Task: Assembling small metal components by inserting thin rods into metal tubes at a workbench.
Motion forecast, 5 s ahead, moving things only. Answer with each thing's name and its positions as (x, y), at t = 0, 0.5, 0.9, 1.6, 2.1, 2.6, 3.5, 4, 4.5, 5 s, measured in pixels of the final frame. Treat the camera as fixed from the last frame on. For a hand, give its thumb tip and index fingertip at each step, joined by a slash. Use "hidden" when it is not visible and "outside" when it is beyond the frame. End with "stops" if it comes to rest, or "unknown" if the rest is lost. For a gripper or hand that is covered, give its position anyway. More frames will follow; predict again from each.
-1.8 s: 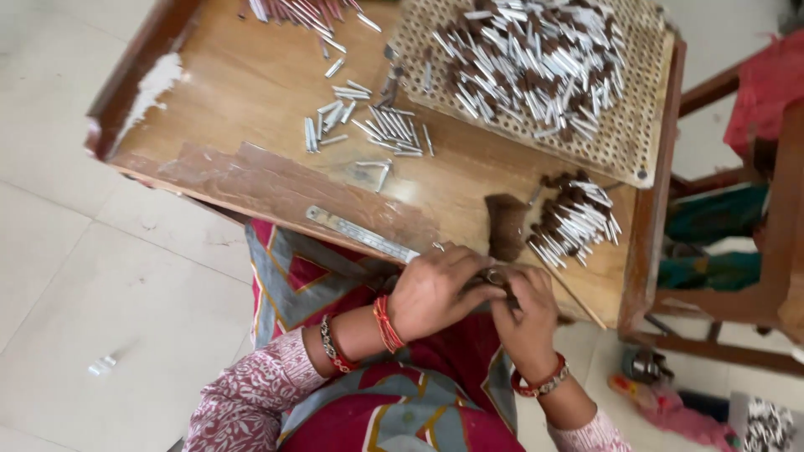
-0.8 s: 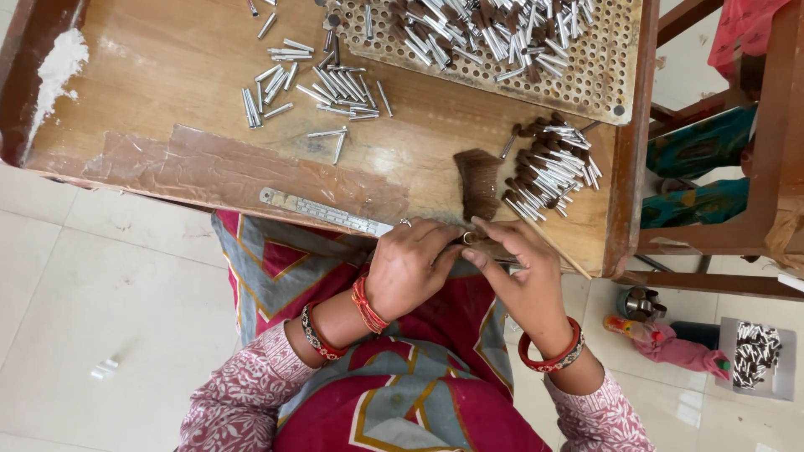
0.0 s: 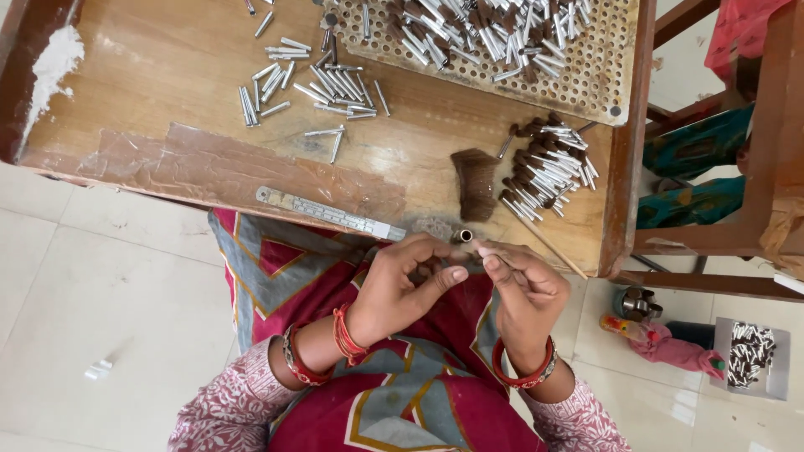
small silver metal tube: hidden hidden hidden hidden hidden (444, 237) (458, 287) (453, 277) stops
small tuft of brown bristles: (472, 254) (468, 278) (461, 275) (450, 289) (462, 276) (470, 268) (466, 287) (462, 282) (467, 281) (470, 280)
left hand: (460, 274)/(454, 253) (458, 284)/(469, 284) (445, 276)/(451, 278) (443, 293)/(448, 294) (373, 126)/(370, 125) (439, 237)/(440, 224) (446, 277)/(448, 272) (444, 269)/(441, 265) stops
right hand: (489, 261)/(486, 252) (482, 284)/(482, 271) (502, 282)/(499, 273) (461, 297)/(458, 282) (478, 286)/(475, 273) (482, 279)/(481, 267) (475, 291)/(478, 280) (467, 288)/(467, 273) (471, 291)/(471, 268) (465, 300)/(484, 248)

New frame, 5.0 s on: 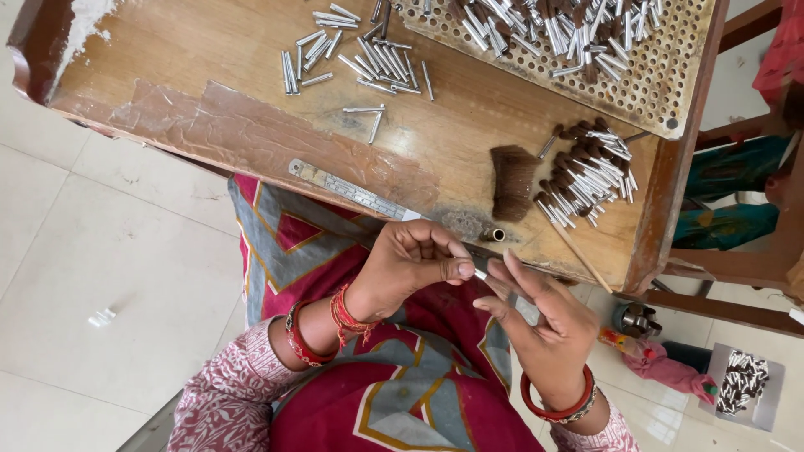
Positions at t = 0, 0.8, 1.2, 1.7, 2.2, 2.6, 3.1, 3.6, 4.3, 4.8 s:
thin wooden stick: (577, 251) (577, 251) (577, 251) (577, 251) (565, 238) (532, 277) (510, 275) (568, 257) stops
small silver metal tube: (476, 271) (484, 278) (483, 270) (473, 271) (453, 215) (462, 215) (476, 233) (473, 220) (487, 267) (488, 287)
left hand: (463, 266)/(461, 257) (467, 273)/(470, 264) (462, 267)/(463, 259) (468, 273)/(471, 259) (446, 219)/(452, 209) (455, 215)/(463, 204) (467, 234)/(469, 223) (467, 231)/(473, 213) (481, 283)/(479, 267) (475, 301)/(482, 287)
right hand: (483, 298)/(510, 247) (495, 292)/(498, 272) (475, 298)/(501, 266) (485, 283)/(496, 265) (564, 253)/(573, 237) (525, 281)/(532, 263) (508, 285)/(510, 263) (560, 259)/(566, 251) (490, 278)/(495, 265) (492, 287)/(498, 280)

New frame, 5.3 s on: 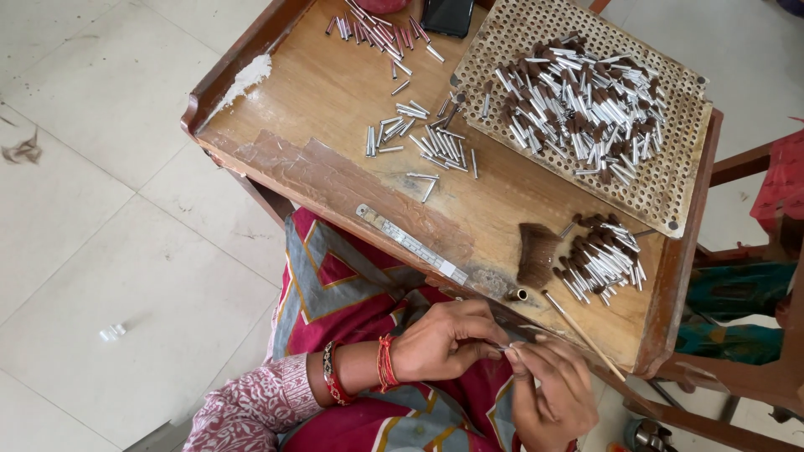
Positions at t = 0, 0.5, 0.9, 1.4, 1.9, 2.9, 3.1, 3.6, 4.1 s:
small silver metal tube: (505, 349) (504, 318) (520, 331) (490, 327) (489, 332) (485, 349) (481, 332) (470, 318) (476, 310)
small tuft of brown bristles: hidden (495, 315) (532, 321) (490, 318) hidden hidden hidden (464, 309) (465, 300)
left hand: (492, 352)/(504, 342) (495, 337)/(497, 314) (455, 361)/(474, 350) (481, 330)/(482, 318) (483, 342)/(482, 332) (478, 357)/(483, 344) (472, 349)/(476, 337) (459, 314)/(461, 309) (428, 293)/(445, 272)
right hand: (510, 347)/(518, 341) (503, 329)/(514, 316) (515, 333)/(513, 334) (478, 339)/(500, 332) (496, 336)/(495, 327) (492, 343)/(499, 340) (486, 334)/(492, 328) (472, 332)/(480, 316) (483, 320)/(484, 306)

